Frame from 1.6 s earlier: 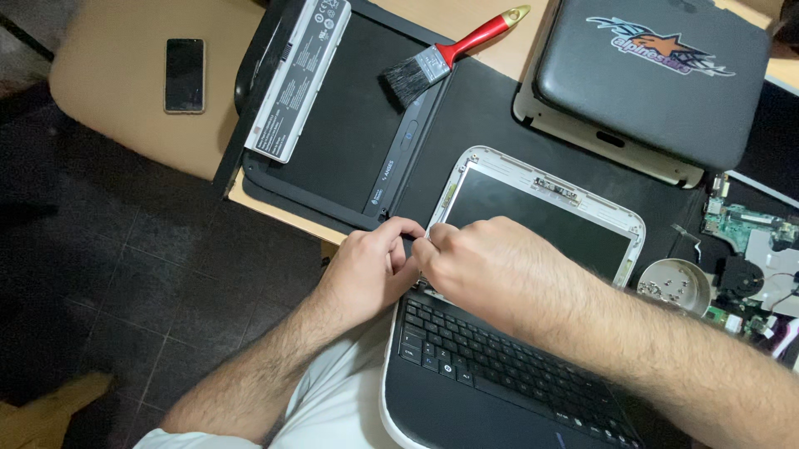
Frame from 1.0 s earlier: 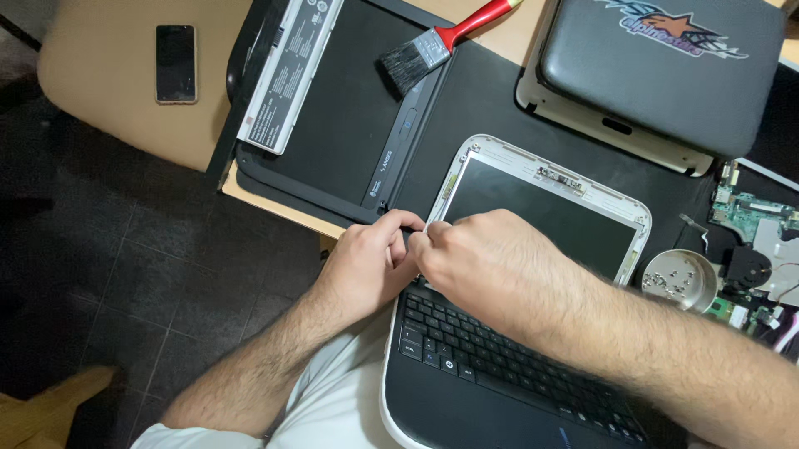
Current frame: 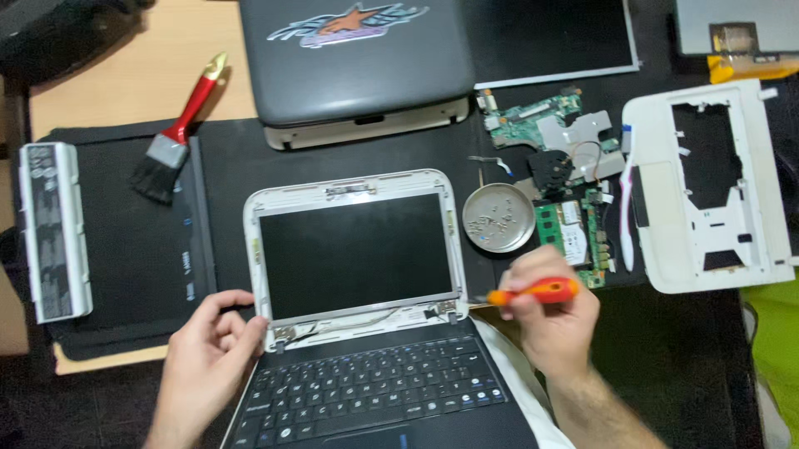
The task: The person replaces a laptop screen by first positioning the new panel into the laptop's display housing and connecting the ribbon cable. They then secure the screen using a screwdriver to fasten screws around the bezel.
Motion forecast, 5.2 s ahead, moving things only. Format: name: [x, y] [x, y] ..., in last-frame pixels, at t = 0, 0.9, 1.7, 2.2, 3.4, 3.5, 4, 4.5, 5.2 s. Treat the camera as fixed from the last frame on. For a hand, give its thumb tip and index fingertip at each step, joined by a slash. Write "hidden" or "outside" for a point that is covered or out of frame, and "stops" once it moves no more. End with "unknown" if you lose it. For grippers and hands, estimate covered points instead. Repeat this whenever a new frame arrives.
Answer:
orange and red screwdriver: [534, 293] [545, 206] [501, 157] [505, 158] [501, 163] [503, 162] [506, 168] [503, 169] [485, 167]
left hand: [261, 321]/[257, 303] [409, 235]/[407, 218] [440, 195]/[445, 175] [442, 189]/[444, 185] [447, 189]/[445, 188] [444, 190]/[445, 188] [442, 192]/[444, 186] [440, 197]/[444, 182] [428, 199]/[427, 188]
right hand: [523, 299]/[511, 291] [523, 198]/[541, 191] [484, 155]/[512, 133] [486, 156]/[515, 135] [479, 163]/[505, 144] [478, 166]/[503, 146] [483, 168]/[511, 151] [479, 171]/[505, 151] [466, 170]/[486, 148]

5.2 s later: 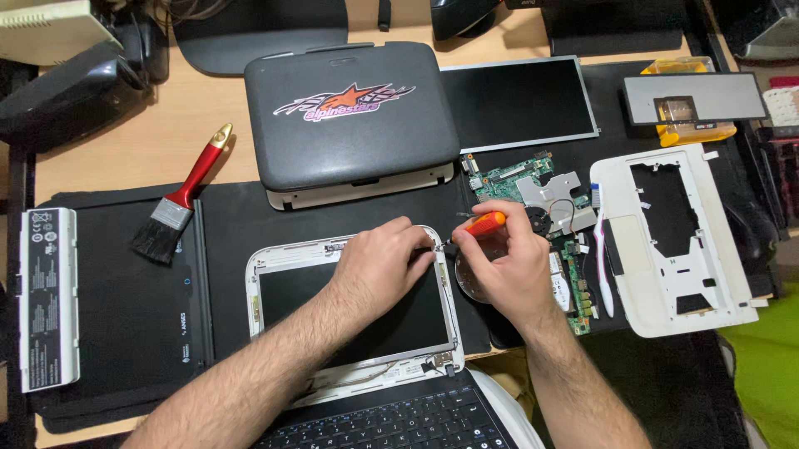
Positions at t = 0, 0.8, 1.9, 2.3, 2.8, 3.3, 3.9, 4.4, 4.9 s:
orange and red screwdriver: [478, 228] [464, 233] [448, 240] [449, 236] [447, 240] [447, 241] [448, 242] hidden hidden
right hand: [462, 231]/[479, 212] [453, 243]/[456, 221] [448, 240]/[440, 229] [443, 245]/[444, 227] [452, 247]/[444, 238] [447, 235]/[448, 232] [452, 239]/[454, 232] [453, 237]/[457, 232] [453, 242]/[454, 241]

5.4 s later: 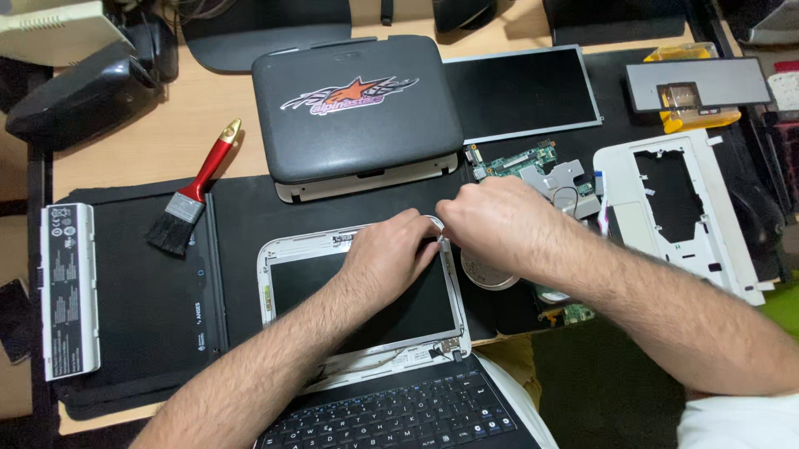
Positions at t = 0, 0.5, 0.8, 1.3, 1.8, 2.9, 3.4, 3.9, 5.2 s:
orange and red screwdriver: hidden [529, 223] [580, 256] [572, 260] [561, 257] [426, 285] [420, 296] [419, 297] [406, 282]
left hand: [432, 245]/[430, 234] [435, 246]/[432, 246] [430, 270]/[440, 243] [328, 304]/[328, 292] [311, 306]/[311, 311] [362, 316]/[357, 309] [364, 325]/[356, 315] [365, 325]/[355, 316] [321, 305]/[308, 301]
right hand: [457, 226]/[463, 226] [518, 233]/[513, 222] [566, 251]/[567, 249] [553, 257]/[565, 247] [543, 255]/[554, 246] [421, 287]/[430, 276] [413, 299]/[422, 286] [412, 301]/[422, 287] [403, 284]/[409, 272]

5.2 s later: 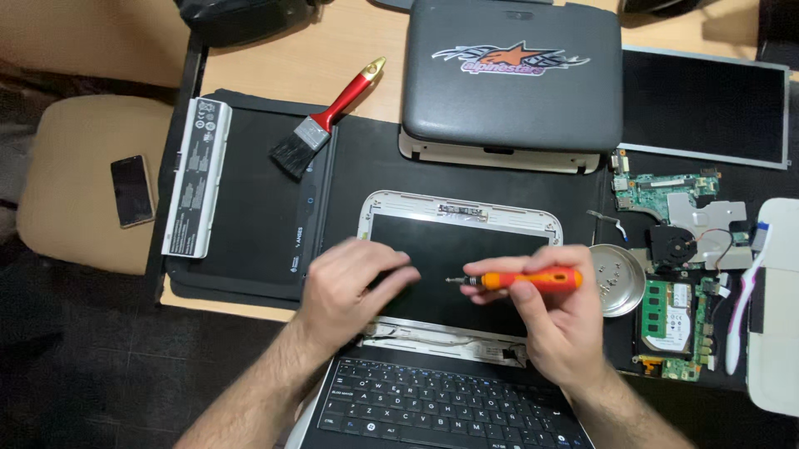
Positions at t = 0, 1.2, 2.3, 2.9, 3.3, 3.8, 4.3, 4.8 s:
orange and red screwdriver: [524, 281] [402, 182] hidden hidden hidden hidden [364, 207] hidden
left hand: [419, 273]/[408, 264] [366, 241]/[367, 222] stops
right hand: [522, 282]/[530, 271] [382, 197]/[392, 177] [376, 194]/[370, 198] [360, 201]/[374, 180] [364, 190]/[387, 190] [360, 211]/[354, 200] [367, 214]/[361, 196] [372, 210]/[363, 199]

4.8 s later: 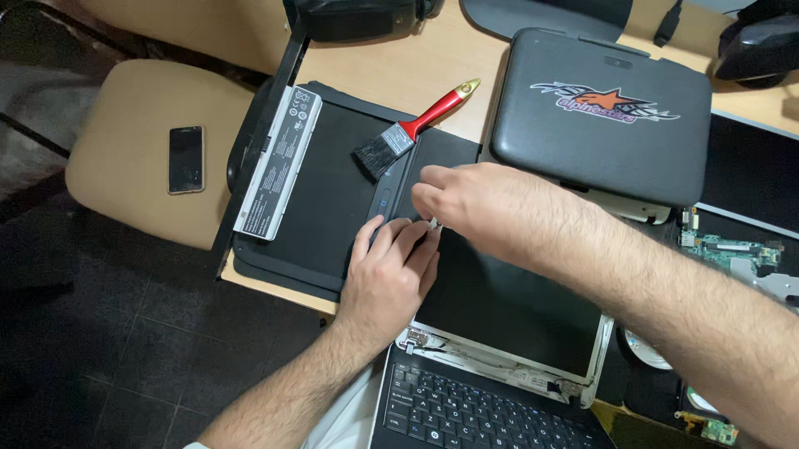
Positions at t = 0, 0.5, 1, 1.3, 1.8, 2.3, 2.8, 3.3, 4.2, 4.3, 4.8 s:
orange and red screwdriver: hidden hidden hidden hidden hidden hidden hidden hidden outside [742, 448] [739, 420]
left hand: [433, 253]/[435, 236] [434, 253]/[436, 236] [434, 252]/[437, 235] [433, 253]/[435, 236] [434, 253]/[438, 233] [433, 252]/[437, 234] [435, 253]/[437, 235] [434, 252]/[436, 235] [432, 253]/[439, 236] [438, 248]/[440, 238] [553, 330]/[587, 292]
right hand: [449, 220]/[441, 208] [447, 204]/[452, 200] [441, 210]/[453, 198] [452, 208]/[466, 214] [441, 212]/[448, 189] [458, 212]/[450, 204] [452, 213]/[461, 213] [443, 209]/[445, 207] [759, 441]/[746, 431] [733, 444]/[725, 428] [713, 392]/[735, 402]

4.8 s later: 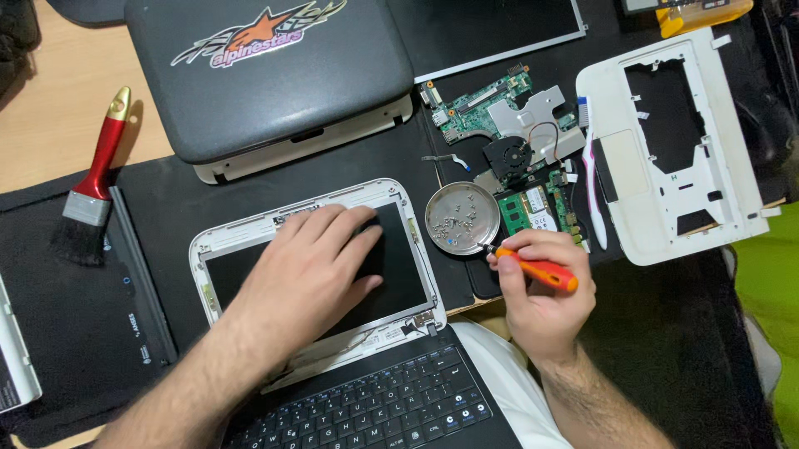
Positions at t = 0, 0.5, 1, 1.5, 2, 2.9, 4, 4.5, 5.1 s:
orange and red screwdriver: [534, 268] [531, 247] [532, 246] [539, 242] [476, 268] [472, 282] [484, 297] [479, 297] [477, 297]
left hand: [373, 282]/[375, 231] [395, 277]/[385, 225] [395, 273]/[384, 225] [394, 272]/[386, 233] [407, 285]/[402, 265] [404, 282]/[401, 271] [415, 302]/[419, 293] stops
right hand: [507, 255]/[526, 253] [504, 236]/[535, 236] [506, 233]/[534, 234] [515, 235]/[545, 229] [456, 273]/[484, 254] [446, 282]/[476, 272] [463, 299]/[485, 282] [456, 299]/[479, 282] [453, 298]/[475, 281]

